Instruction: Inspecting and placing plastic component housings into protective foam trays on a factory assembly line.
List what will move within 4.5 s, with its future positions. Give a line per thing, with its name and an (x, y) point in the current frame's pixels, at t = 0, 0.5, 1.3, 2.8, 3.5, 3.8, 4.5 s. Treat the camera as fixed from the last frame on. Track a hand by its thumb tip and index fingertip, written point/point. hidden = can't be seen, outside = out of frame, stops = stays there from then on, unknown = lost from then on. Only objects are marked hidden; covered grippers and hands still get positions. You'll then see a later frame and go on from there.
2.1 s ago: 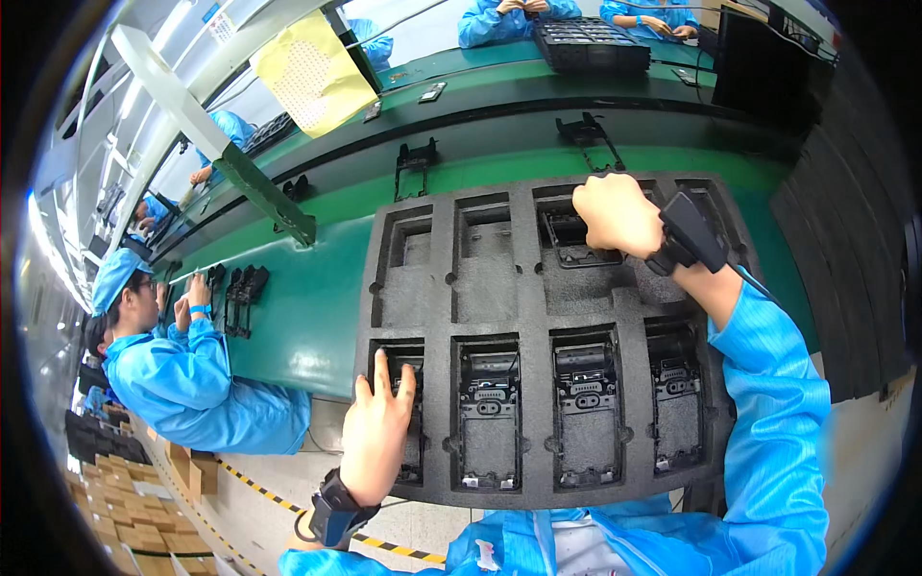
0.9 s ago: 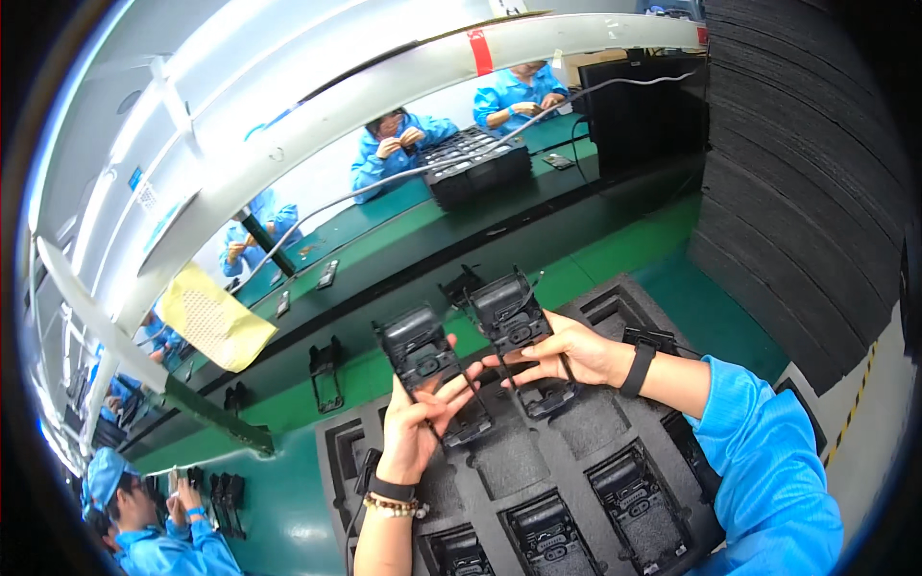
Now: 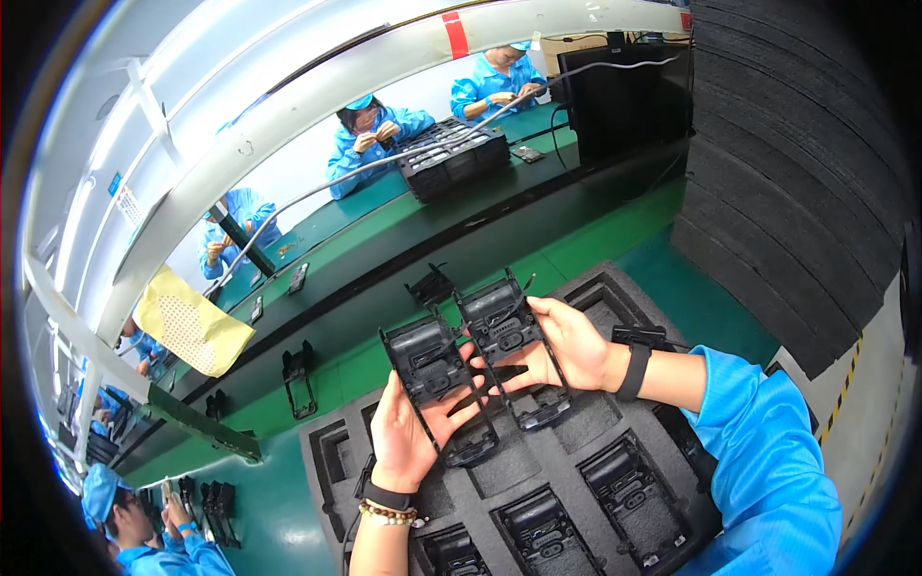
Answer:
black plastic housing frame: (511, 347) (528, 328) (502, 355) (505, 320) (505, 320) (512, 310) (513, 338)
black plastic housing frame: (438, 384) (452, 395) (451, 401) (440, 370) (440, 373) (435, 375) (439, 368)
left hand: (392, 365)/(449, 341) (455, 381)/(424, 350) (437, 379)/(457, 372) (413, 371)/(422, 365) (411, 371)/(423, 362) (398, 366)/(417, 356) (434, 380)/(416, 354)
right hand: (528, 294)/(478, 314) (523, 311)/(503, 320) (509, 345)/(481, 341) (521, 303)/(499, 295) (521, 306)/(500, 301) (524, 303)/(501, 311) (517, 307)/(482, 331)

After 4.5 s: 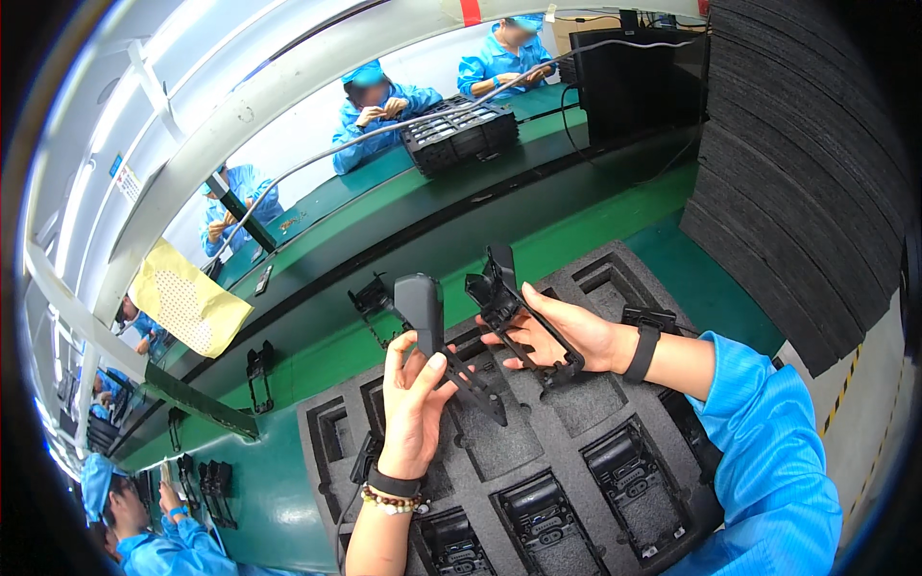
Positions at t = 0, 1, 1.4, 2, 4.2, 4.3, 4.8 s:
black plastic housing frame: (519, 317) (511, 335) (480, 323) (514, 220) (517, 236) stops
black plastic housing frame: (442, 346) (436, 367) (407, 351) (408, 353) (612, 174) (615, 180) (642, 188)
left hand: (436, 358)/(418, 331) (448, 421)/(404, 333) (426, 401)/(383, 317) (416, 371)/(407, 320) (415, 357)/(398, 328) stops
right hand: (524, 285)/(487, 308) (511, 421)/(485, 314) (508, 409)/(480, 315) (523, 226)/(509, 230) (623, 179)/(619, 185) (629, 188)/(626, 192) (646, 199)/(645, 199)

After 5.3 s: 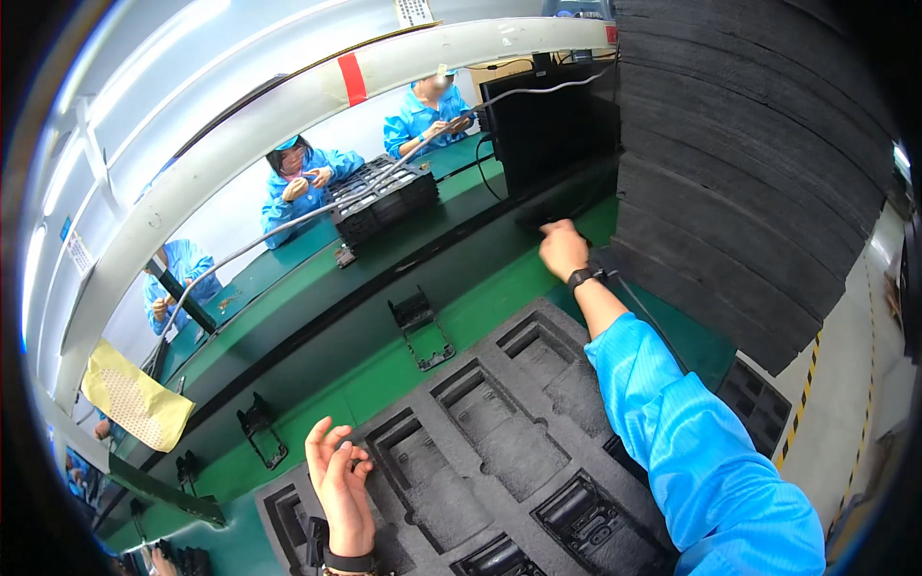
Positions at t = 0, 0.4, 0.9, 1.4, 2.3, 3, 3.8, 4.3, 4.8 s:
left hand: (346, 444)/(328, 418) (353, 445)/(340, 420) (364, 447)/(350, 420) (369, 445)/(357, 420) (376, 445)/(370, 423) (381, 448)/(370, 423) outside outside outside
right hand: (547, 240)/(542, 226) (515, 278)/(486, 272) (506, 282)/(478, 280) (495, 285)/(470, 287) (489, 293)/(465, 297) (501, 258)/(493, 256) (545, 239)/(544, 238) stops

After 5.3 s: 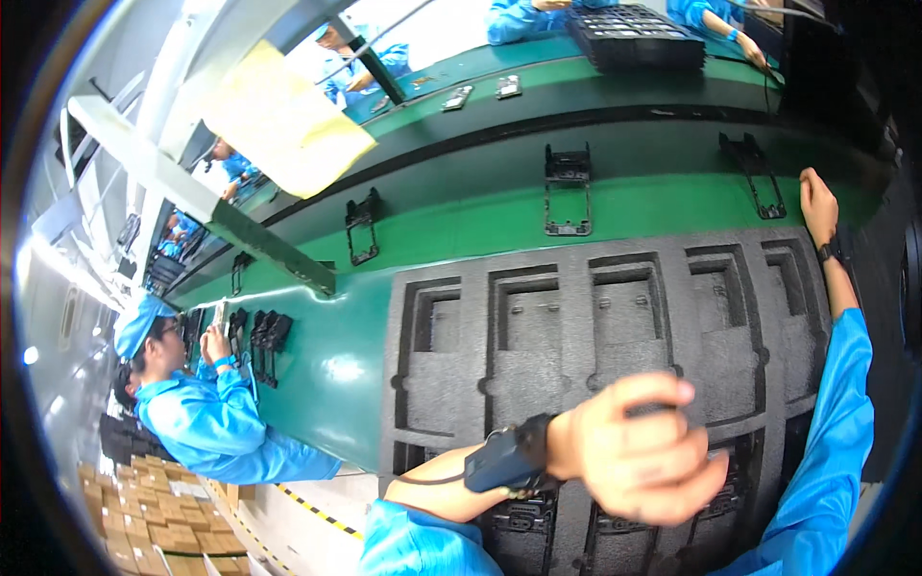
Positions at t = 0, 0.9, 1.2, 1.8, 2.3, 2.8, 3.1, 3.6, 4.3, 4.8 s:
left hand: (684, 460)/(713, 463) (636, 299)/(634, 227) (633, 296)/(630, 226) (632, 298)/(630, 227) (632, 297)/(631, 229) (632, 297)/(632, 230) (630, 299)/(630, 231) (631, 299)/(630, 232) (631, 299)/(632, 234) (632, 298)/(637, 242)
right hand: (806, 177)/(805, 175) (813, 220)/(817, 222) (814, 220)/(816, 221) (813, 219)/(814, 217) (815, 220)/(819, 218) stops

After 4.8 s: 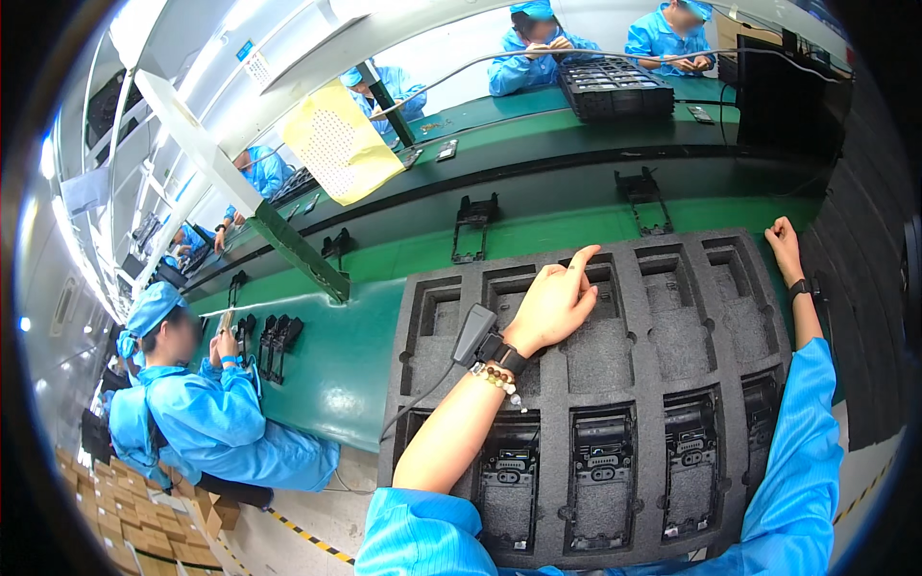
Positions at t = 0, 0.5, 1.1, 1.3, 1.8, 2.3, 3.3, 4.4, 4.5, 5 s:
left hand: (594, 291)/(595, 247) (595, 292)/(599, 252) (594, 291)/(600, 254) (595, 292)/(601, 255) (596, 293)/(602, 257) (596, 293)/(601, 257) (597, 272)/(597, 265) (613, 294)/(608, 284) (613, 296)/(608, 286) (617, 293)/(614, 294)
right hand: (766, 230)/(776, 230) (768, 231)/(776, 234) (770, 231)/(781, 238) (770, 231)/(780, 238) (771, 230)/(784, 239) (773, 221)/(776, 229) (661, 240)/(668, 242) (628, 295)/(631, 290) stops

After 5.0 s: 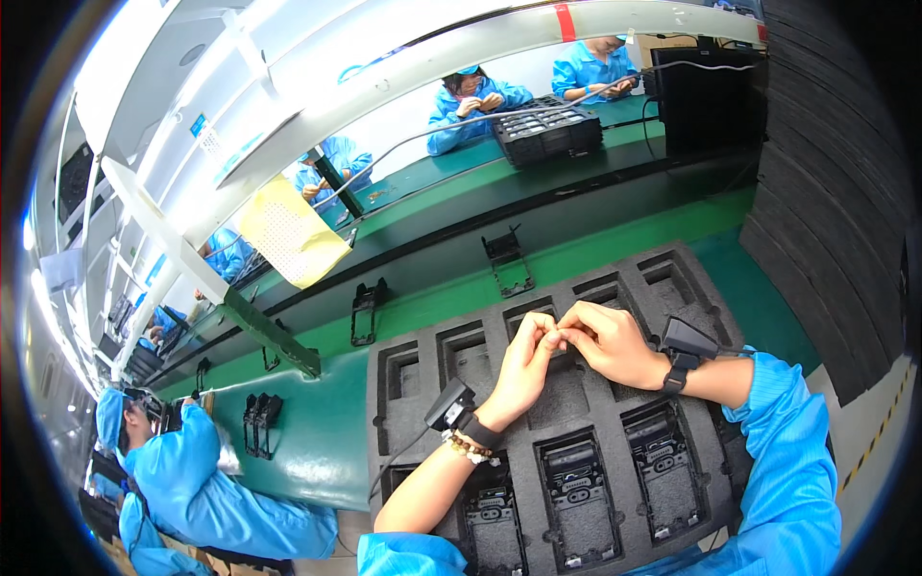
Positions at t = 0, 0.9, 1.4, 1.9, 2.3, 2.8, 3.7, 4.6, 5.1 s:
right hand: (568, 330)/(568, 327) (561, 325)/(566, 323) (564, 324)/(565, 322) (558, 322)/(554, 319) (558, 320)/(553, 311) (559, 322)/(564, 328) stops

